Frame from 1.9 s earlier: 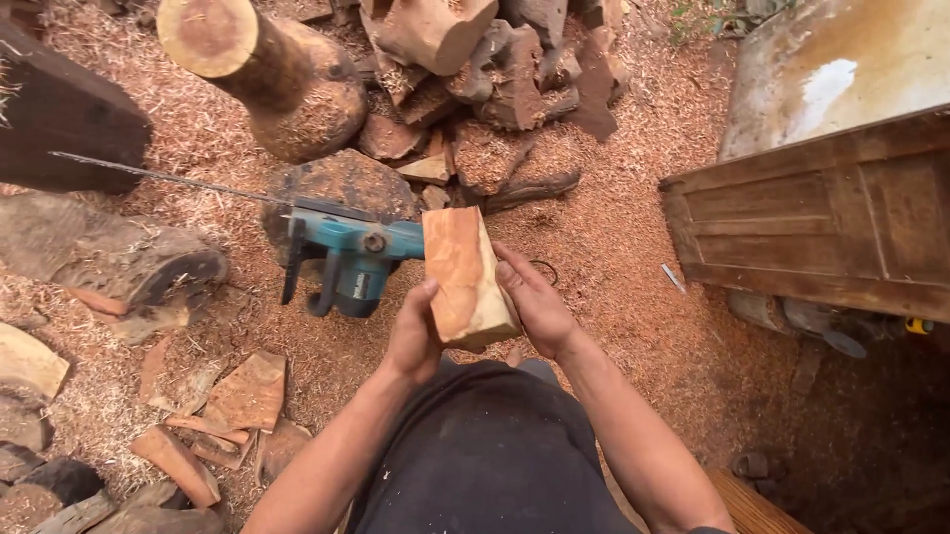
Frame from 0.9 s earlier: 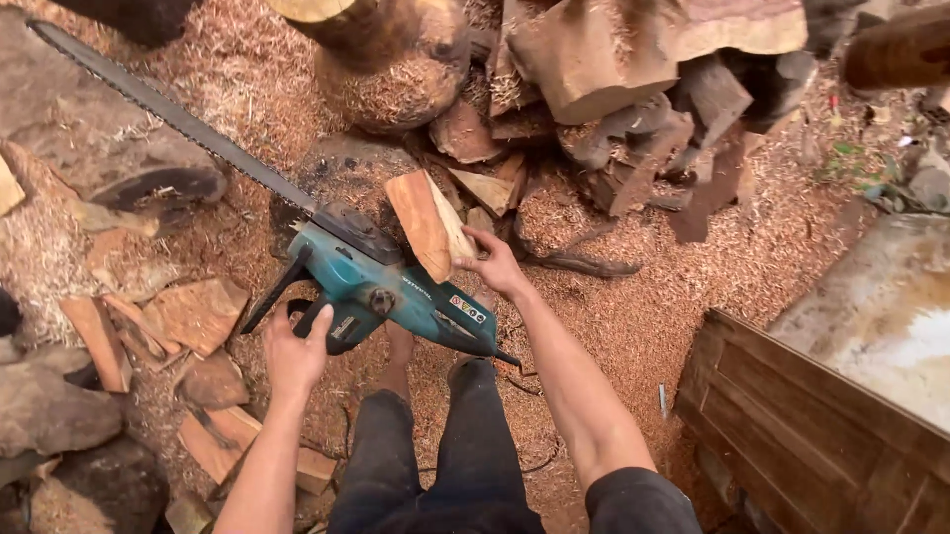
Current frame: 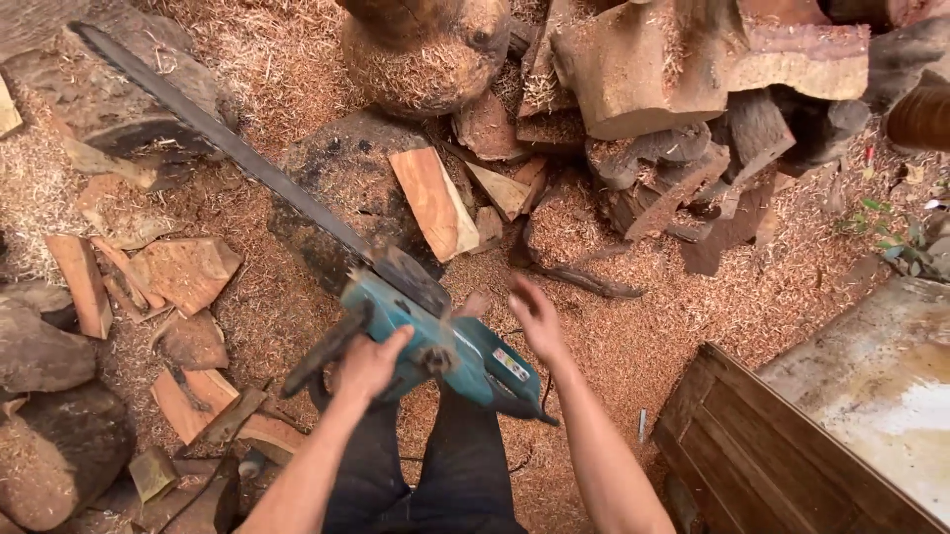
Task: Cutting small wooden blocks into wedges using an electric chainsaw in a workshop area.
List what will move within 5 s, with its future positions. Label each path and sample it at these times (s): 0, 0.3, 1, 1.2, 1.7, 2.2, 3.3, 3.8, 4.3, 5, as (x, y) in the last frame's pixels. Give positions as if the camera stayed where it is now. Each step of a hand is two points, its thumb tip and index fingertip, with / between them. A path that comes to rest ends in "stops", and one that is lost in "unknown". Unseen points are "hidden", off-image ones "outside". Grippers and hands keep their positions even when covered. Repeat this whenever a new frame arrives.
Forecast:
teal electric chainsaw: (411, 322) (488, 344) (484, 320) (479, 321) (478, 320) (477, 319) (480, 315) stops
left hand: (424, 325)/(400, 340) (494, 362)/(468, 359) (501, 344)/(460, 348) (499, 350)/(454, 337) (492, 319)/(466, 316) (425, 194)/(422, 205) (510, 315)/(471, 340) (508, 317)/(470, 341) (517, 316)/(485, 344) (507, 320)/(476, 349)
right hand: (505, 300)/(511, 275) (535, 464)/(548, 408) (506, 419)/(522, 403) (502, 419)/(516, 404) (505, 418)/(515, 406) (507, 418)/(514, 406) (512, 428)/(517, 416) (517, 424)/(521, 413) (540, 421)/(543, 408) (534, 428)/(536, 415)

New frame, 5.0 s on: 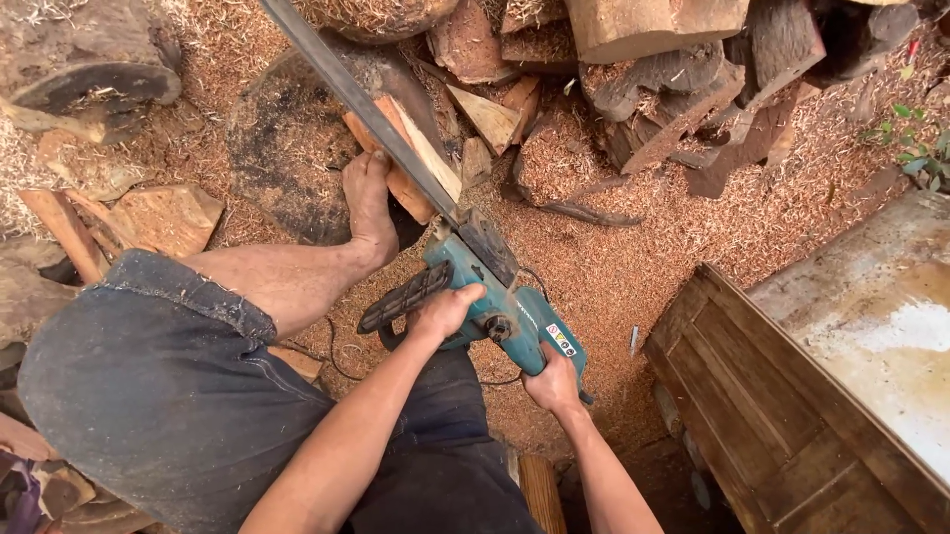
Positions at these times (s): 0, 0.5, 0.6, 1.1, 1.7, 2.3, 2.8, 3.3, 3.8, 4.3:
left hand: (489, 293)/(462, 313) (483, 289)/(462, 309) (482, 289)/(460, 307) (476, 290)/(456, 310) (475, 289)/(455, 306) (470, 284)/(452, 302) (473, 278)/(451, 295) (475, 275)/(454, 291) stops
right hand: (522, 379)/(525, 366) (523, 383)/(529, 368) (522, 383)/(528, 369) (522, 393)/(528, 372) (520, 396)/(527, 379) (521, 400)/(528, 378) (522, 397)/(534, 368) (533, 395)/(547, 364) stops

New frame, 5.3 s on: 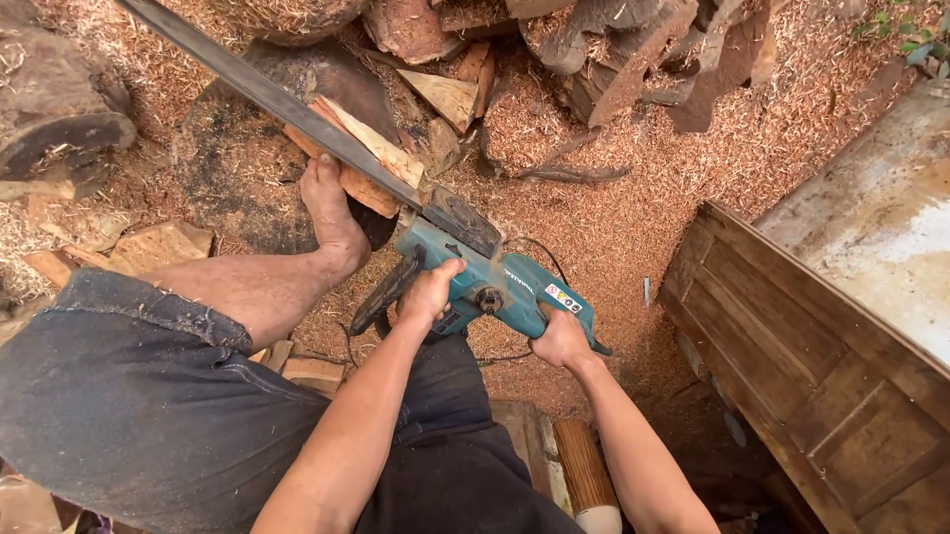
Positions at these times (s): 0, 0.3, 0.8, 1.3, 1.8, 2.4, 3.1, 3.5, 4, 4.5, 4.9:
teal electric chainsaw: (453, 252) (454, 252) (456, 250) (451, 244) (457, 247) (450, 247) (453, 247) (451, 241) (448, 233) stops
left hand: (469, 263)/(454, 292) (473, 265)/(456, 286) (478, 266)/(447, 277) (476, 273)/(444, 276) (469, 263)/(454, 278) (461, 265)/(449, 282) (467, 264)/(452, 281) (471, 253)/(454, 274) (472, 249)/(454, 267) (469, 246)/(451, 258) (464, 247)/(449, 258)
right hand: (530, 347)/(532, 333) (526, 334)/(526, 324) (524, 326)/(523, 317) (522, 315)/(519, 307) (533, 335)/(528, 323) (529, 351)/(530, 333) (526, 338)/(522, 323) (524, 319)/(517, 307) (524, 306)/(516, 294) (520, 294)/(512, 282) (518, 291)/(511, 281)

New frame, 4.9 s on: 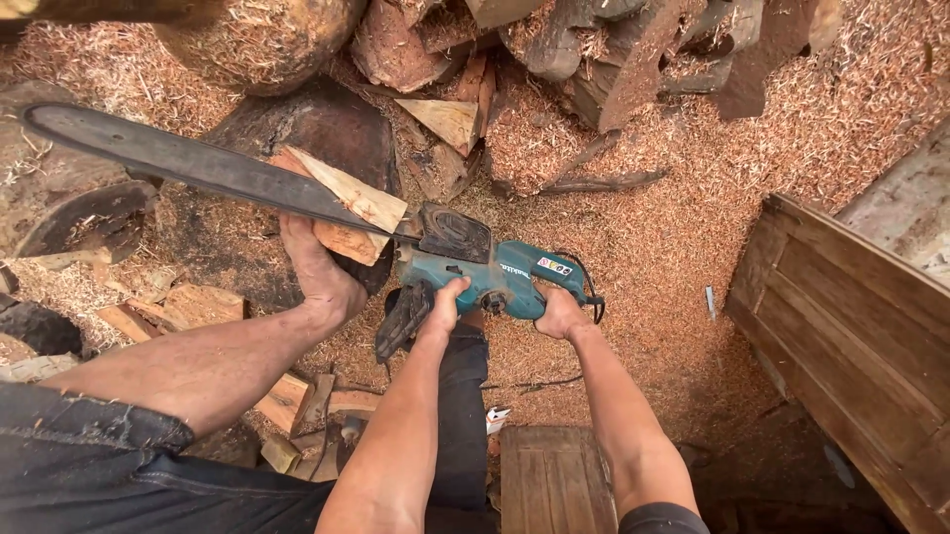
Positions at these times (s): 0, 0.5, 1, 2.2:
left hand: (472, 277)/(461, 289) (466, 286)/(456, 301) (462, 295)/(450, 304) (459, 299)/(448, 306)
right hand: (539, 321)/(530, 310) (541, 352)/(530, 336) (534, 363)/(530, 347) (537, 367)/(533, 347)

